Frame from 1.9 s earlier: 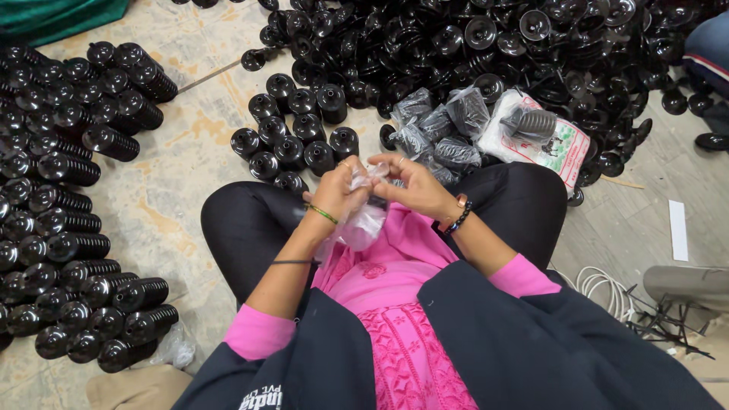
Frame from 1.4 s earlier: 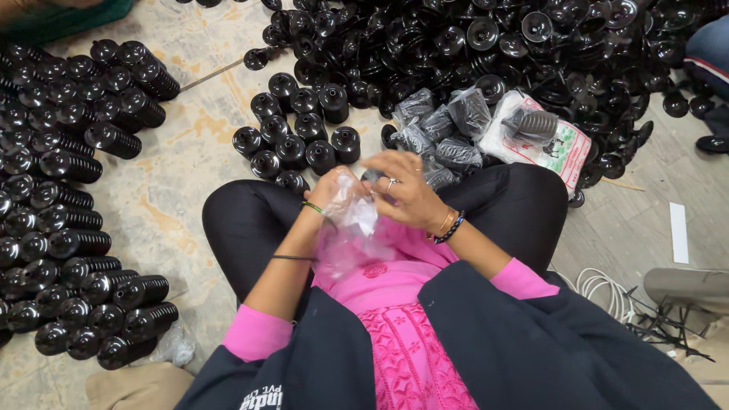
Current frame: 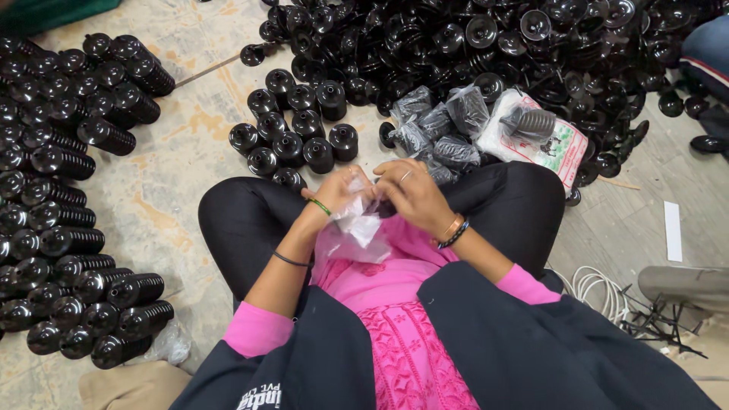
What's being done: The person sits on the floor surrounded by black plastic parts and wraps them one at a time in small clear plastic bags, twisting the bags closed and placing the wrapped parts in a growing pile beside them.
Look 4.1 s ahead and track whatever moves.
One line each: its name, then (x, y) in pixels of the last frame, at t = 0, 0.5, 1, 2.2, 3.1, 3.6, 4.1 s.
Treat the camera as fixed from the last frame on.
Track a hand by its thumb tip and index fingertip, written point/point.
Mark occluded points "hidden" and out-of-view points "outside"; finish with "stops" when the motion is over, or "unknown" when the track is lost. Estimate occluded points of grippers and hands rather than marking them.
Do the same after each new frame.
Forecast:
stack of black plastic discs in a clear bag: (384, 205) (381, 203) (384, 208) (500, 136) (497, 144) stops
bunch of clear plastic bags: (354, 231) (354, 220) (329, 204) (336, 229) (354, 194) (354, 196) (359, 204)
left hand: (376, 192)/(368, 189) (371, 190)/(364, 186) (370, 197)/(369, 188) (317, 179)/(327, 191) (345, 162)/(335, 157) (340, 161)/(338, 171) (353, 166)/(349, 182)
right hand: (383, 190)/(381, 186) (383, 188)/(384, 185) (383, 189)/(384, 186) (426, 115)/(433, 99) (399, 164)/(398, 156) (361, 166)/(360, 170) (365, 170)/(367, 177)

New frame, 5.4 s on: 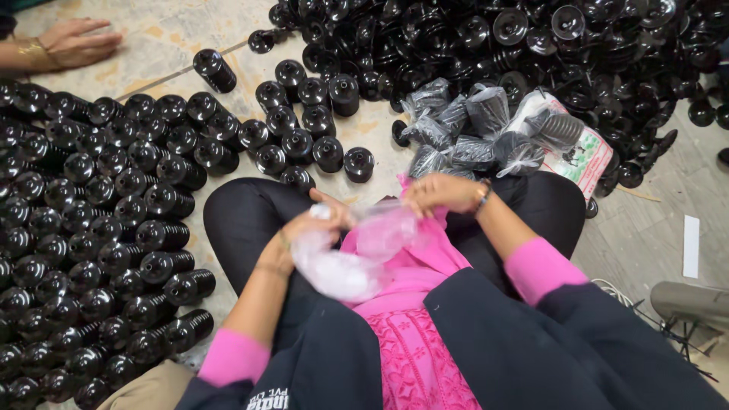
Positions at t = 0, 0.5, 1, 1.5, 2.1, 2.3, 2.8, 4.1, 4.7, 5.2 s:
bunch of clear plastic bags: (334, 264) (376, 208) (373, 203) (362, 208) (378, 233) (376, 233) (364, 226) (383, 227) (387, 236) (388, 222)
stack of black plastic discs: (359, 164) (368, 167) (379, 159) (394, 171) (410, 228) (416, 249) (413, 270) (397, 204) (396, 211) (387, 201)
single clear plastic bag: (387, 228) (366, 171) (378, 162) (387, 165) (386, 191) (393, 210) (392, 227) (384, 180) (383, 184) (374, 169)
left hand: (342, 214)/(342, 219) (345, 160)/(339, 168) (351, 148)/(359, 146) (369, 153)/(369, 166) (396, 190)/(385, 186) (391, 190)/(380, 189) (384, 195)/(377, 195) (380, 187)/(374, 188) (389, 191)/(380, 193) (380, 181)/(373, 184)
right hand: (411, 204)/(406, 206) (370, 158)/(372, 162) (383, 155)/(376, 158) (419, 183)/(424, 179) (397, 196)/(394, 176) (394, 202)/(395, 195) (395, 209)/(394, 206) (392, 195)/(403, 182) (398, 189)/(397, 184) (392, 190)/(393, 179)

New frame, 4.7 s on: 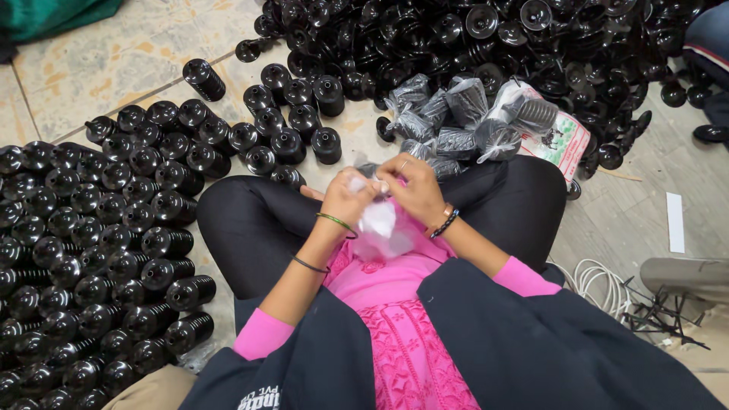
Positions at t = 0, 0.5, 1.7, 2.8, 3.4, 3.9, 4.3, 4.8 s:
bunch of clear plastic bags: (377, 225) (376, 211) (381, 228) (376, 214) (376, 223) (363, 222) (372, 232) (358, 213)
stack of black plastic discs: (369, 175) (359, 162) (369, 166) (360, 168) (366, 174) (366, 179) (373, 193) (373, 186)
single clear plastic bag: (369, 174) (359, 160) (369, 167) (361, 168) (366, 174) (367, 180) (373, 190) (373, 182)
left hand: (375, 182)/(367, 184) (367, 171)/(360, 175) (365, 173)/(361, 177) (371, 175)/(359, 179) (366, 176)/(356, 178) (370, 187)/(361, 188) (362, 180)/(356, 182) (358, 176)/(347, 178)

